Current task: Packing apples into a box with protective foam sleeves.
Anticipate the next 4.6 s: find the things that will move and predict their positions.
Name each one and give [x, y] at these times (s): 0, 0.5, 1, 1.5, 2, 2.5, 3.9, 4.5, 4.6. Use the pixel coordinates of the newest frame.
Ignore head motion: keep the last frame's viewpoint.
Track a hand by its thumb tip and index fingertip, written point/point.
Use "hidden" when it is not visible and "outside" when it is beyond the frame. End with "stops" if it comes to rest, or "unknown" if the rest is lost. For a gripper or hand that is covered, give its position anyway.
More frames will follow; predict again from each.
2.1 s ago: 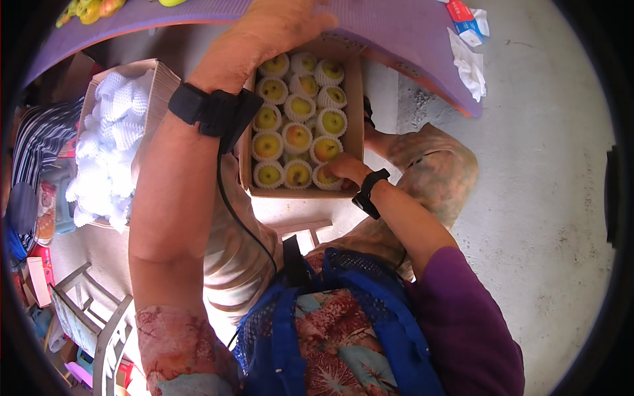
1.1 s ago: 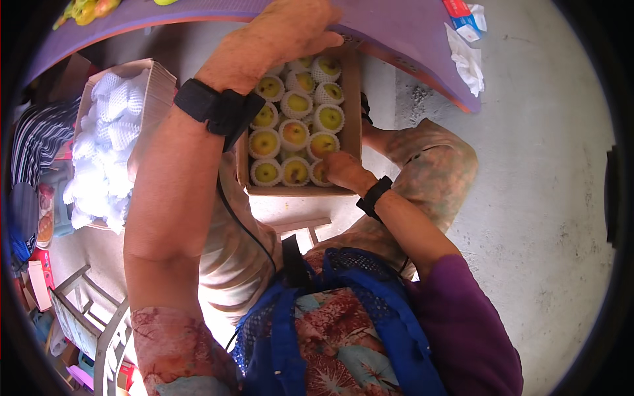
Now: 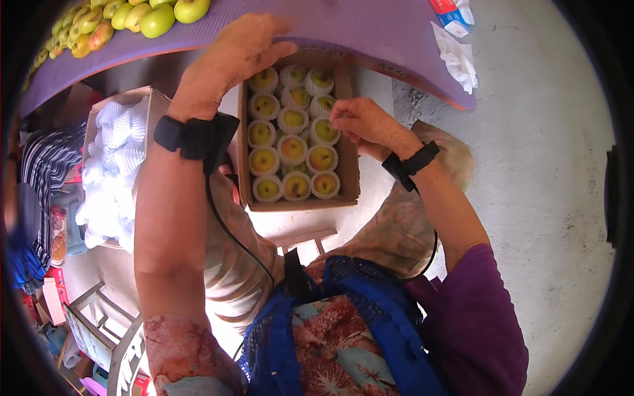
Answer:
yellow apple with red blush: [191, 8] [191, 8] [191, 8] [191, 8] [191, 8] [191, 8] [192, 10] [202, 18] [221, 16]
green apple: [157, 21] [157, 21] [157, 21] [157, 21] [157, 21] [157, 21] [159, 19] [167, 23] [186, 18]
left hand: [291, 43]/[285, 27] [262, 39]/[257, 24] [281, 12]/[274, 5] [307, 24]/[304, 18] [306, 28]/[304, 23] [308, 31]/[306, 26] [200, 11]/outside [212, 31]/[185, 13] [229, 32]/[204, 10]
right hand: [335, 125]/[337, 127] [330, 58]/[330, 61] [321, 19]/[318, 21] [315, 24]/[309, 25] [315, 28]/[310, 30] [314, 31]/[312, 34] [293, 21]/[295, 21] [285, 24]/[287, 23] [286, 25]/[288, 23]

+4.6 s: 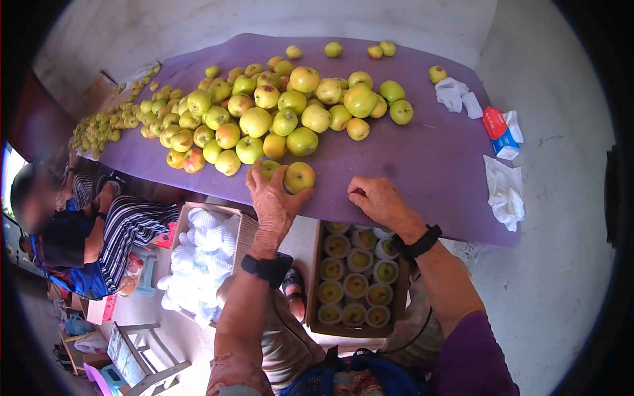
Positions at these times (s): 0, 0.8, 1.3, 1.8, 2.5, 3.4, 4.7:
yellow apple with red blush: [299, 177] [381, 171] [371, 174] [366, 183] stops
green apple: [270, 172] [357, 153] [350, 157] stops
left hand: [307, 193]/[285, 168] [379, 186]/[367, 149] [348, 166]/[333, 138] [347, 168]/[330, 141] [202, 242]/[164, 220] [225, 285]/[200, 255] [211, 280]/[197, 261]
right hand: [352, 195]/[355, 191] [382, 167]/[385, 154] [366, 172]/[370, 145] [356, 201]/[355, 174] [375, 222]/[371, 202] [354, 227]/[351, 225] [353, 240]/[351, 240]

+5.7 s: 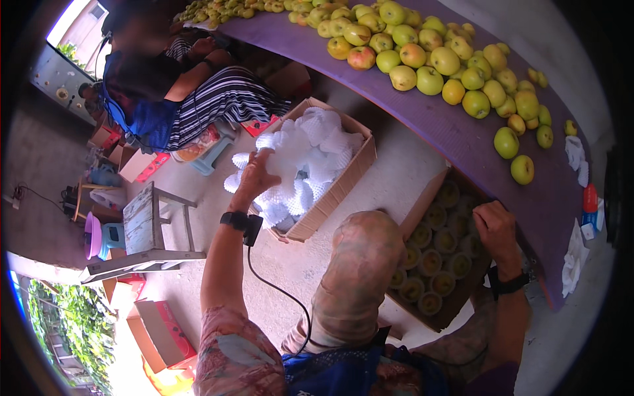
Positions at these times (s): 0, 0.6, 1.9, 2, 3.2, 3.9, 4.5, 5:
bunch of white foam sleeves: [285, 158] [276, 152] [572, 195] [574, 197] [556, 204] [557, 196] stops
left hand: [277, 180]/[273, 151] [272, 179]/[262, 146] [539, 203]/[568, 168] [543, 204]/[570, 171] [553, 209]/[563, 171] [545, 166]/[545, 154] [521, 197]/[522, 196] [518, 194]/[521, 192]
right hand: [478, 214]/[479, 214] [477, 214]/[479, 214] [576, 229]/[585, 222] [577, 232]/[588, 225] [558, 239]/[573, 232] [563, 237]/[575, 227] [569, 225]/[574, 217] [561, 195]/[567, 183]

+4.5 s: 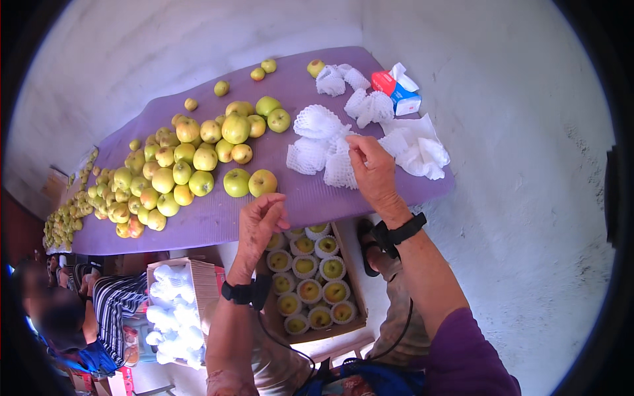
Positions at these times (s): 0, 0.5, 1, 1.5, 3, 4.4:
bunch of white foam sleeves: [324, 147] [323, 145] [320, 136] [313, 145] [311, 159] [311, 159]
single white foam sleeve: hidden hidden hidden hidden [228, 187] [246, 211]
left hand: [280, 204]/[285, 199] [273, 208]/[276, 201] [265, 213]/[268, 205] [277, 211]/[279, 205] [221, 199]/[220, 194] [229, 222]/[214, 205]
right hand: [353, 153]/[349, 142] [325, 143]/[319, 129] [338, 130]/[340, 111] [322, 142]/[320, 127] [317, 163]/[314, 151] [264, 207]/[256, 191]

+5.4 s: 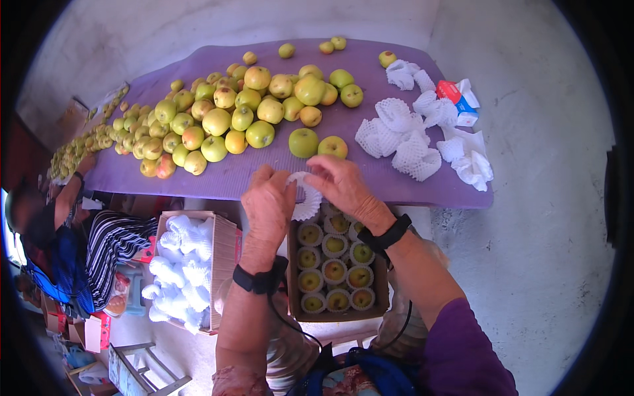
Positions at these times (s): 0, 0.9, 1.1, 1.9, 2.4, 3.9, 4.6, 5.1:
yellow apple with red blush: [333, 148] [339, 143] [322, 160] [327, 176] [325, 173] [320, 162] [333, 168] [328, 177]
single white foam sleeve: [302, 195] [297, 175] [302, 175] [313, 176] [315, 174] [320, 161] [333, 167] [327, 177]
left hand: [293, 187]/[289, 176] [278, 169]/[268, 169] [286, 171]/[277, 172] [303, 168]/[296, 172] [327, 170]/[312, 153] [324, 165]/[309, 142] [309, 159]/[305, 153] [320, 170]/[303, 153]
right hand: [315, 180]/[310, 166] [338, 157]/[347, 127] [326, 180]/[327, 143] [328, 200]/[329, 158] [326, 194]/[330, 154] [346, 157]/[343, 148] [335, 169]/[336, 147] [333, 174]/[333, 150]

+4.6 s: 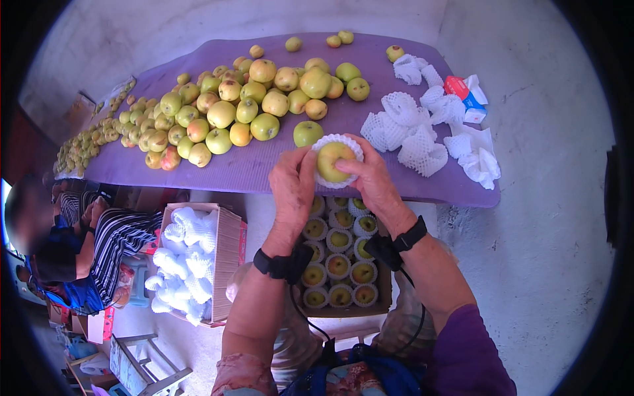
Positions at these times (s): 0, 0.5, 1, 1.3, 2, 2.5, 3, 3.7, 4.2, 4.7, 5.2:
yellow apple with red blush: [336, 161] [331, 170] [324, 170] [327, 164] [340, 165] [330, 248] [360, 206] [363, 196] stops
single white foam sleeve: [336, 160] [330, 170] [322, 168] [325, 162] [337, 165] [325, 248] [360, 206] [360, 199] stops
left hand: [312, 152]/[308, 146] [323, 164]/[306, 147] [329, 168]/[314, 148] [330, 164]/[317, 145] [303, 148]/[296, 140] [261, 143]/[264, 142] [272, 152]/[271, 148] [291, 174]/[283, 167] [301, 177]/[293, 174] [305, 185]/[299, 180] [312, 181]/[305, 174]
right hand: [338, 163]/[340, 140] [336, 168]/[336, 144] [328, 172]/[329, 151] [332, 165]/[334, 146] [347, 167]/[344, 150] [335, 245]/[330, 234] [362, 206]/[359, 205] [355, 208]/[365, 188] [358, 207]/[365, 190] [360, 199]/[365, 186] [359, 204]/[363, 195]

